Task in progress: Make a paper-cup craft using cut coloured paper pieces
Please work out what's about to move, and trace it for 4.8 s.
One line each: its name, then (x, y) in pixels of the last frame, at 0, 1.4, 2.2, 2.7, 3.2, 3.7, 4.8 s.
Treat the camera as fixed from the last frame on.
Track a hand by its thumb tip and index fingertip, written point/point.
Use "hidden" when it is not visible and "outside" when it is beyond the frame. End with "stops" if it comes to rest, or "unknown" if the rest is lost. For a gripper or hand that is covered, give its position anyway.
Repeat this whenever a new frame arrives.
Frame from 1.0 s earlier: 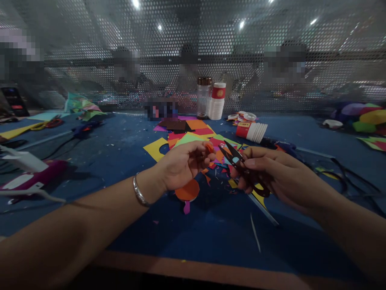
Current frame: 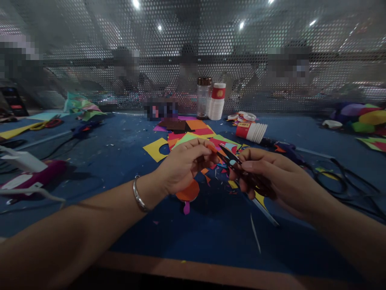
dark-handled scissors: (240, 168) (240, 172) (239, 170) (244, 162) (250, 161) (246, 164) (242, 172)
small orange paper piece: (212, 149) (222, 161) (222, 160) (222, 163) (228, 171) (228, 174) (221, 155)
left hand: (211, 152)/(212, 150) (227, 165)/(208, 150) (225, 165)/(206, 151) (225, 173)/(224, 155) (230, 175)/(232, 167) (230, 177)/(229, 176) (221, 159)/(213, 157)
right hand: (233, 169)/(240, 170) (231, 162)/(235, 182) (232, 157)/(237, 179) (223, 168)/(230, 175) (230, 171)/(242, 178) (229, 173)/(240, 179) (234, 161)/(230, 183)

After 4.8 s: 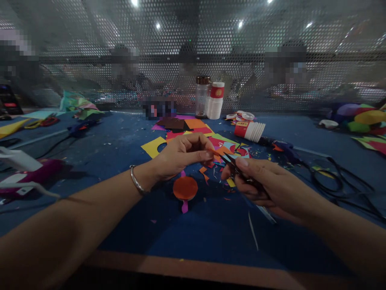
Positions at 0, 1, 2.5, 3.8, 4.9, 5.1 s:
dark-handled scissors: (240, 170) (236, 174) (246, 164) hidden hidden hidden
small orange paper piece: (219, 153) (218, 163) (222, 166) (224, 161) stops
left hand: (219, 157)/(212, 155) (220, 168)/(214, 167) (225, 172)/(221, 168) (222, 166)/(218, 160) stops
right hand: (232, 159)/(228, 181) (225, 164)/(236, 189) (227, 169)/(230, 176) (223, 166)/(235, 181) (226, 166)/(240, 185) (225, 167)/(241, 185)

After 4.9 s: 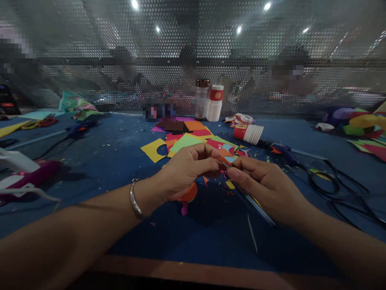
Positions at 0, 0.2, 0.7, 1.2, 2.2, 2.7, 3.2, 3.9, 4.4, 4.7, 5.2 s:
left hand: (222, 168)/(219, 162) (224, 169)/(221, 164) (226, 169)/(222, 168) (227, 169)/(221, 168) (224, 167)/(219, 165) (226, 170)/(222, 166) (228, 170)/(223, 166) (231, 169)/(225, 167) (228, 169)/(223, 167) stops

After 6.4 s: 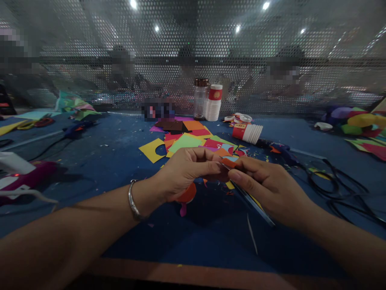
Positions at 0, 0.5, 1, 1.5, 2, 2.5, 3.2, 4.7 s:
dark-handled scissors: hidden hidden hidden hidden (243, 162) (249, 161) (248, 166) (251, 172)
small orange paper piece: (229, 163) (229, 163) (228, 163) (220, 156) (224, 166) (227, 163) (221, 182) (211, 181)
left hand: (232, 167)/(224, 166) (230, 169)/(222, 167) (231, 169)/(222, 167) (223, 161)/(215, 161) (226, 172)/(220, 171) (229, 170)/(222, 166) (216, 184)/(221, 184) (175, 202)/(191, 182)
right hand: (227, 171)/(237, 187) (227, 171)/(233, 184) (227, 170)/(240, 187) (232, 156)/(239, 175) (225, 166)/(228, 172) (227, 165)/(227, 168) (242, 170)/(247, 174) (241, 177)/(255, 176)

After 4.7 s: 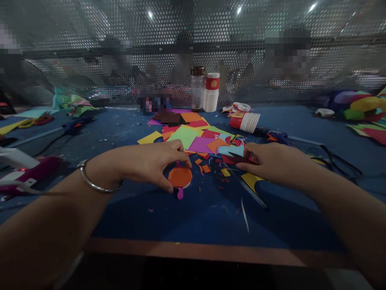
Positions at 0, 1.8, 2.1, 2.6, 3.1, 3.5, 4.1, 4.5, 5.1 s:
orange paper circle: (180, 176) (208, 141) (207, 140) (203, 138) (199, 150) (199, 148) (199, 150) stops
dark blue hot glue gun: (276, 137) (277, 136) (276, 135) (280, 137) (291, 129) (273, 115) (250, 125) stops
left hand: (172, 190)/(187, 171) (202, 143)/(197, 131) (202, 142)/(197, 130) (196, 141)/(191, 131) (197, 153)/(190, 142) (199, 154)/(191, 143) (200, 156)/(194, 145) (201, 157)/(195, 148) (201, 157)/(195, 148)
right hand: (237, 164)/(250, 164) (267, 141)/(279, 140) (266, 138)/(280, 137) (273, 138)/(276, 137) (278, 138)/(294, 132) (263, 134)/(287, 120) (253, 152)/(268, 133) (253, 150)/(267, 135) (254, 149)/(265, 136)

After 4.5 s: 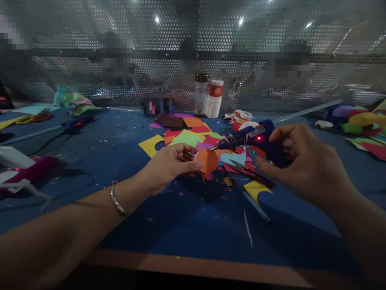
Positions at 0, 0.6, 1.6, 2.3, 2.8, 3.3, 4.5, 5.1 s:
orange paper circle: (206, 161) (206, 162) (204, 152) (202, 152) (202, 152) (197, 141) (198, 142) (191, 135)
dark blue hot glue gun: (256, 135) (255, 136) (259, 134) (257, 136) (256, 136) (283, 123) hidden (270, 148)
left hand: (205, 166)/(199, 155) (205, 165)/(199, 156) (202, 157)/(194, 148) (200, 156)/(192, 148) (201, 156)/(191, 149) (190, 144)/(192, 146) (193, 145)/(188, 144) (187, 140)/(182, 136)
right hand: (258, 161)/(273, 146) (260, 160)/(271, 148) (259, 158)/(274, 145) (259, 159)/(273, 147) (259, 157)/(270, 147) (278, 145)/(299, 133) (241, 154)/(243, 155) (206, 168)/(199, 169)

